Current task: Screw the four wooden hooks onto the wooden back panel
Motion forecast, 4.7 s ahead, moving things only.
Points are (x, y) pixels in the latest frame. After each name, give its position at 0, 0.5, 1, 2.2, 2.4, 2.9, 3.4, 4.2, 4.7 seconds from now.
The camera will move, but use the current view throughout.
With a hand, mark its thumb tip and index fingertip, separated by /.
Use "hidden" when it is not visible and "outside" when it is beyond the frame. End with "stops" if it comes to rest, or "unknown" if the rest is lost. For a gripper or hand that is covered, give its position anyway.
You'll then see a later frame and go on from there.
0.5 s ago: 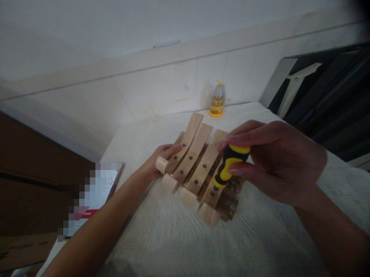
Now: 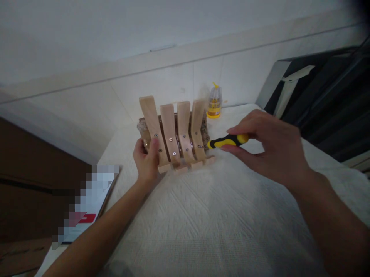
yellow and black screwdriver: (227, 141) (221, 144) (220, 148) (217, 148) stops
left hand: (156, 138)/(154, 143) (156, 141)/(148, 146) (158, 144)/(149, 146) stops
right hand: (223, 145)/(230, 144) (219, 143)/(221, 144) (215, 151)/(219, 150) (215, 150)/(217, 148) (212, 148)/(219, 154) (213, 150)/(218, 150) (212, 150)/(218, 150) (211, 149)/(217, 153) (212, 146)/(218, 153)

